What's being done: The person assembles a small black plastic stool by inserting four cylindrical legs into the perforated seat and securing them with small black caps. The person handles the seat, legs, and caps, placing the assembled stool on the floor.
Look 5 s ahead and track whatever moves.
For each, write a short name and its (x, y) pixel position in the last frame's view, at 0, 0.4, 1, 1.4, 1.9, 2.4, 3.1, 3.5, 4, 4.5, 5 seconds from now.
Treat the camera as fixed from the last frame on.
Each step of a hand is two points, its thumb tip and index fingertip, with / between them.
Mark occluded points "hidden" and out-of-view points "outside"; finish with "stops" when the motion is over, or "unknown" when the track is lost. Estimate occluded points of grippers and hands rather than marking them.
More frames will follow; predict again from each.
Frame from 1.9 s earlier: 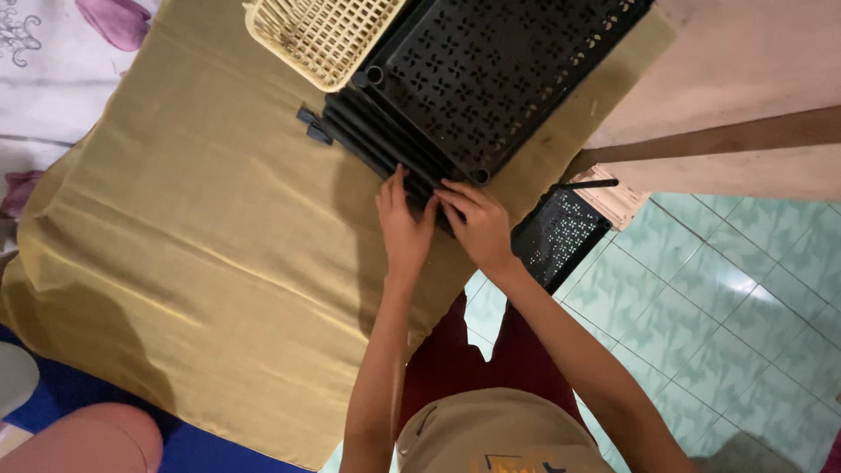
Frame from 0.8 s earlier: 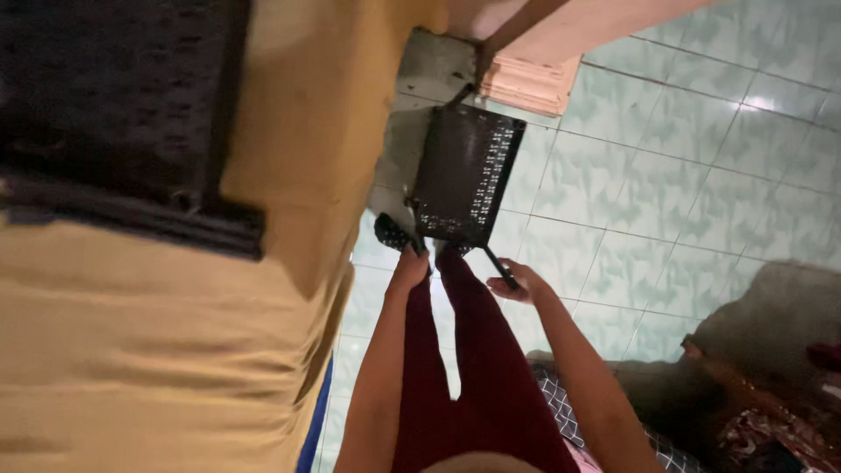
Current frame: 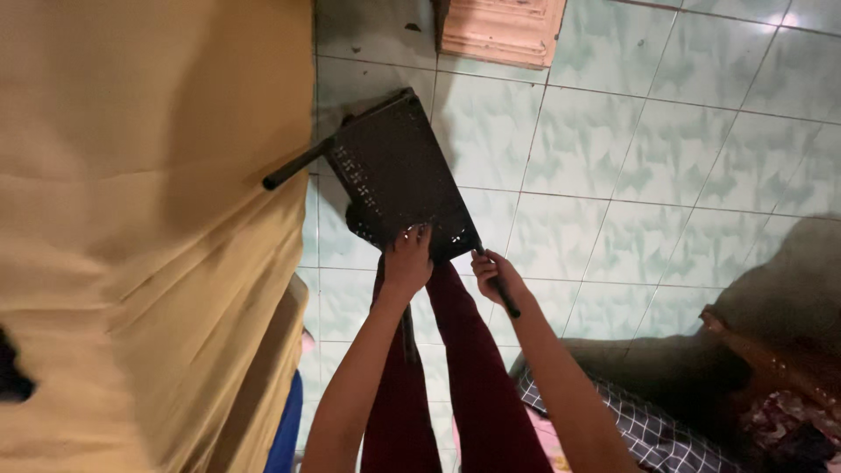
black perforated plastic rack: (398, 180) (404, 170) (410, 170) (409, 174) (405, 175) (407, 170) (381, 204) stops
black plastic leg tube: (498, 284) (502, 295) (505, 304) (505, 306) (497, 298) (491, 331) (477, 326) (397, 317) (162, 386) (2, 302) (1, 271)
black plastic leg tube: (297, 164) (289, 148) (292, 152) (293, 157) (291, 157) (293, 151) (231, 204) stops
black plastic leg tube: (406, 322) (400, 296) (404, 296) (405, 299) (402, 301) (402, 296) (390, 343) hidden hidden hidden hidden
left hand: (428, 261)/(427, 227) (443, 230)/(461, 197) (443, 231)/(467, 198) (443, 232)/(464, 199) (441, 234)/(462, 199) (443, 224)/(460, 196) (455, 355)/(465, 335) (394, 411)/(380, 348) (213, 420)/(183, 374) (43, 324)/outside (55, 288)/outside
right hand: (485, 250)/(476, 252) (485, 250)/(490, 262) (483, 265)/(485, 274) (485, 264)/(490, 277) (484, 274)/(493, 269) (480, 304)/(485, 302) (471, 293)/(468, 308) (381, 297)/(387, 277) outside/(216, 415) (72, 365)/(28, 344) (124, 323)/(73, 315)

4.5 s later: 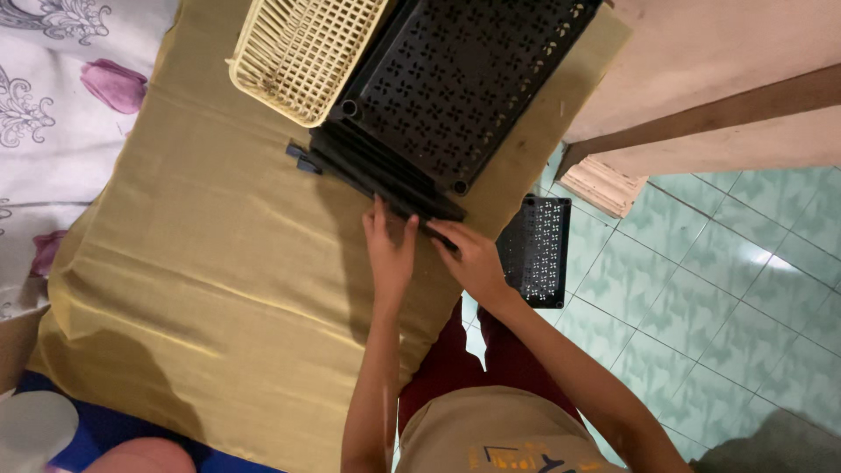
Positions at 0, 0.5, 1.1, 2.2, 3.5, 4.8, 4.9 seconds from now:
black perforated plastic rack: (532, 252) (532, 252) (532, 252) (574, 226) (540, 263) (547, 257) (553, 258)
black plastic leg tube: (389, 201) (384, 185) (373, 182) stops
black plastic leg tube: (554, 203) (554, 203) (554, 203) (631, 150) (643, 278) (625, 296) (621, 290)
black plastic leg tube: hidden hidden hidden (531, 281) (483, 236) (510, 225) (523, 228)
left hand: (414, 220)/(378, 194) (417, 206)/(374, 184) (535, 288)/(526, 264) (497, 283)/(488, 272) (502, 239)/(502, 237) (580, 286)/(579, 274) (585, 301)/(586, 302)
right hand: (435, 244)/(430, 223) (445, 239)/(436, 222) (535, 221)/(542, 197) (624, 170)/(628, 172) (619, 283)/(609, 290) (596, 263)/(593, 277) (601, 262)/(593, 278)

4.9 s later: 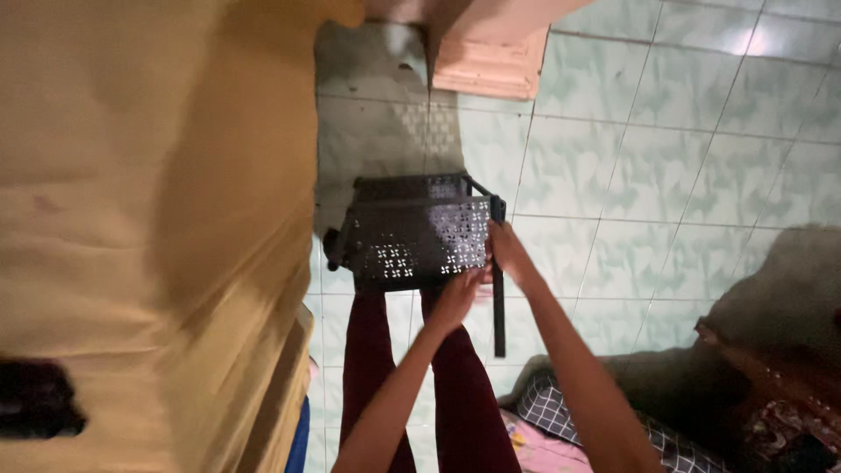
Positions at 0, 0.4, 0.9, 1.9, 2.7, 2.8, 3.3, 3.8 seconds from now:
black perforated plastic rack: (420, 240) (420, 240) (420, 240) (420, 240) (420, 240) (420, 240) (454, 246) (454, 259)
black plastic leg tube: (498, 282) (416, 328) (193, 380) outside hidden hidden hidden hidden
black plastic leg tube: (340, 244) (340, 244) (340, 244) (340, 244) (386, 232) (387, 240) (393, 263) (402, 290)
left hand: (483, 276)/(490, 269) (432, 378)/(436, 365) (226, 421)/(164, 390) (53, 342)/outside (365, 274)/(341, 253) (367, 257)/(352, 234) (392, 248)/(387, 232) (391, 267)/(375, 240)
right hand: (488, 216)/(486, 239) (412, 346)/(412, 309) (262, 448)/(246, 427) (111, 373)/(65, 377) (416, 221)/(408, 231) (406, 220)/(391, 237) (375, 222)/(376, 233) (372, 252)/(376, 266)

